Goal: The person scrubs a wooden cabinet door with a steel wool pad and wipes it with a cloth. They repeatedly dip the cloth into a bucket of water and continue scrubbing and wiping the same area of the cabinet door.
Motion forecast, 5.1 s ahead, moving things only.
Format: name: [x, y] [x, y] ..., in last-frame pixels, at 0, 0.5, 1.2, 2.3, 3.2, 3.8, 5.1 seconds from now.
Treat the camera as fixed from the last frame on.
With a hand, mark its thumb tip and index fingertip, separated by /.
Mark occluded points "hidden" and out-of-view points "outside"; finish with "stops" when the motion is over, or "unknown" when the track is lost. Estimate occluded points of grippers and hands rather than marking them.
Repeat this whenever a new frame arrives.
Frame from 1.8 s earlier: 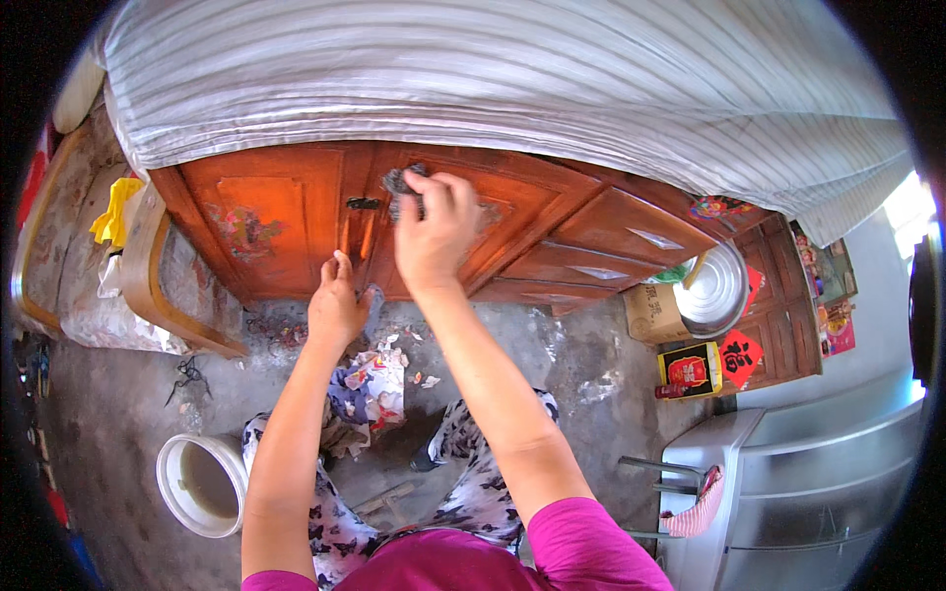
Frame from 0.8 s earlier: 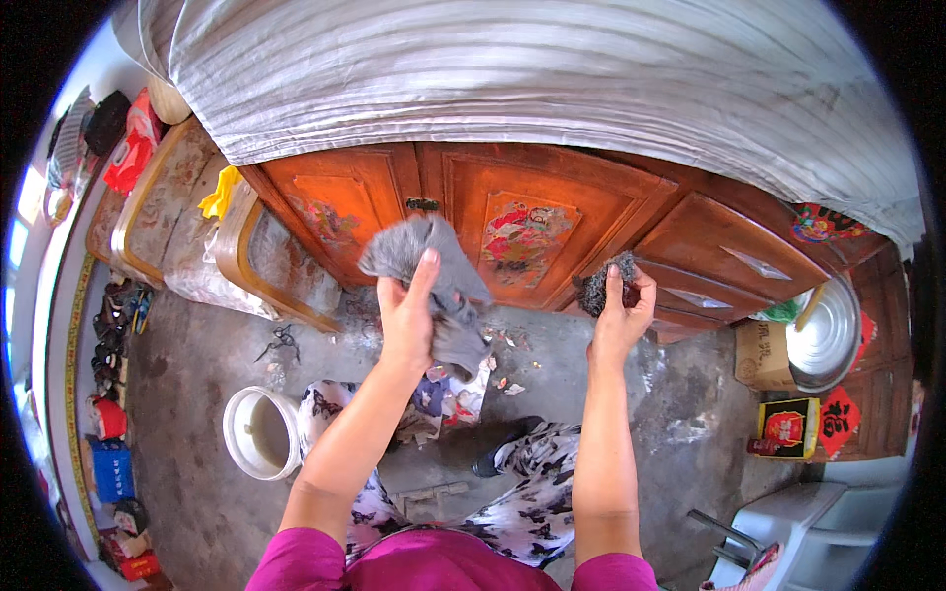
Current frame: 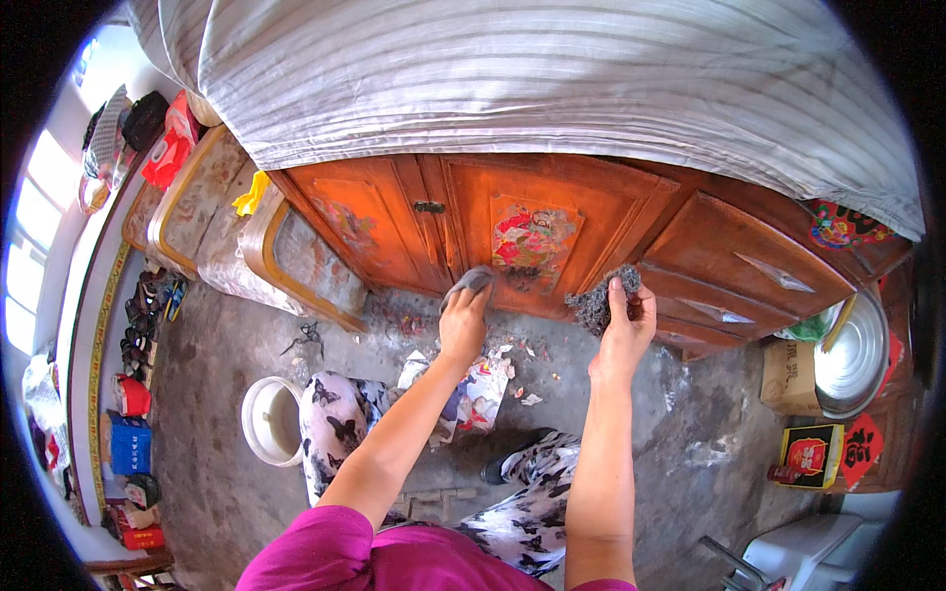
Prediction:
steel wool pad: [603, 301] [609, 301] [634, 303] [627, 304] [620, 300] [634, 307] [642, 278]
gray cloth: [471, 282] [466, 194] [484, 212] [510, 187] [427, 182] [623, 213] [465, 347]
left hand: [473, 309]/[487, 276] [489, 224]/[454, 164] [472, 222]/[485, 190] [513, 184]/[503, 165] [429, 163]/[428, 138] [586, 191]/[629, 176] [465, 316]/[479, 315]
right hand: [615, 280]/[625, 279] [624, 282]/[633, 285] [652, 286]/[657, 291] [645, 288]/[650, 293] [641, 286]/[646, 293] [654, 290]/[657, 297] [663, 275]/[676, 266]

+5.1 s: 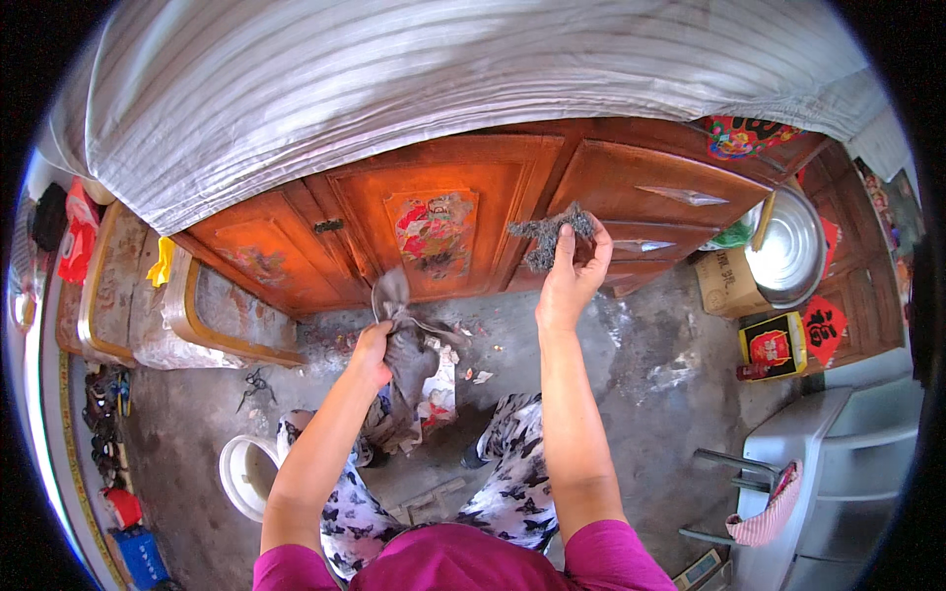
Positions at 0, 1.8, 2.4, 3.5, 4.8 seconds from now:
steel wool pad: [551, 235] [582, 175] [564, 213] [553, 254] [470, 278]
gray cloth: [404, 349] [383, 335] [382, 332] [379, 340] [368, 325]
left hand: [394, 319]/[408, 314] [372, 330]/[373, 306] [372, 329]/[374, 303] [353, 306]/[382, 303] [367, 330]/[369, 313]
right hand: [571, 227]/[581, 215] [587, 166]/[597, 156] [572, 210]/[574, 196] [561, 244]/[570, 244] [488, 266]/[484, 261]

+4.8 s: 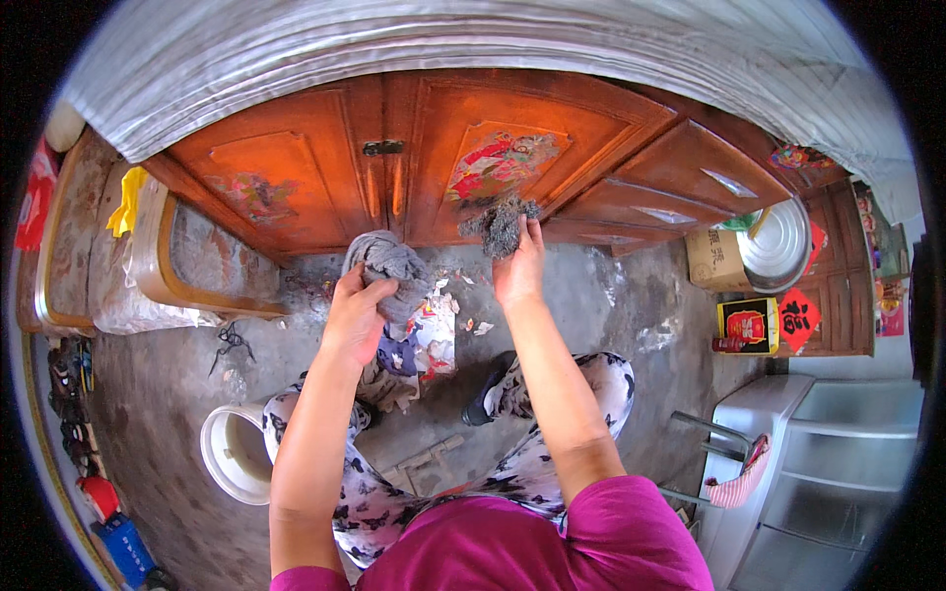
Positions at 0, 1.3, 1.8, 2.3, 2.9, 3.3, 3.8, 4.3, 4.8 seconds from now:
steel wool pad: [501, 225] [561, 226] [558, 221] [555, 221] [551, 221] [551, 221] [566, 220] [555, 167] [525, 163]
gray cloth: [392, 272] [451, 246] [513, 193] [505, 194] [506, 189] [497, 196] [511, 225] [384, 245] [400, 246]
left hand: [391, 278]/[392, 258] [455, 240]/[441, 226] [509, 174]/[525, 128] [496, 165]/[511, 134] [499, 161]/[505, 142] [498, 158]/[481, 164] [509, 149]/[518, 180] [382, 214]/[343, 195] [405, 223]/[354, 192]
right hand: [523, 214]/[519, 208] [583, 208]/[572, 202] [576, 202]/[568, 198] [575, 202]/[565, 197] [571, 203]/[561, 199] [571, 201]/[560, 196] [580, 199]/[569, 192] [546, 164]/[564, 151] [520, 159]/[536, 154]

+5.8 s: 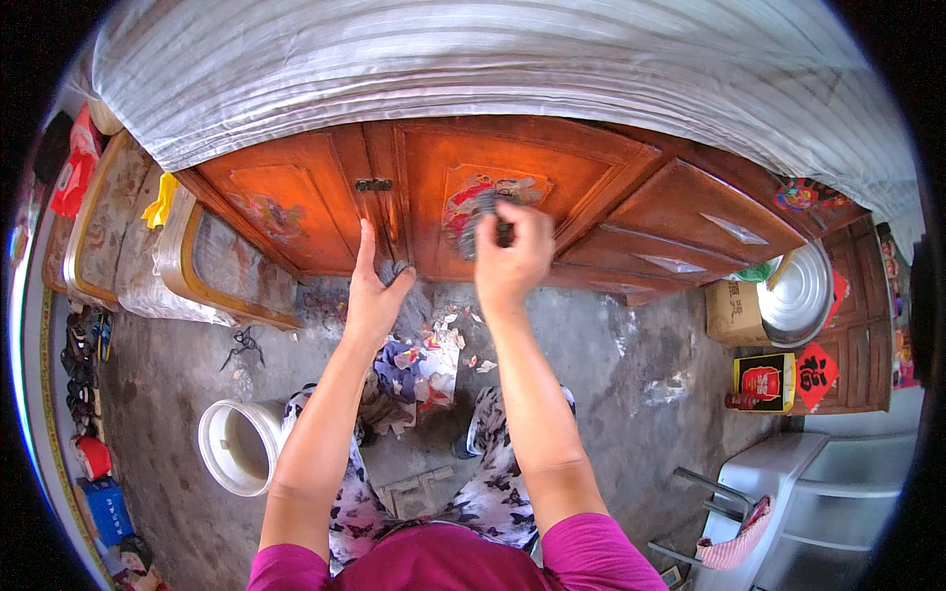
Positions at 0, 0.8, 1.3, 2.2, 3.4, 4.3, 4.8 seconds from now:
steel wool pad: [485, 220] [527, 221] [542, 205] [517, 223] [527, 230] [502, 245] [507, 236]
right hand: [497, 214]/[509, 210] [529, 219]/[542, 213] [539, 206]/[551, 203] [522, 222]/[532, 217] [532, 230]/[538, 224] [514, 239]/[518, 235] [524, 228]/[529, 225]

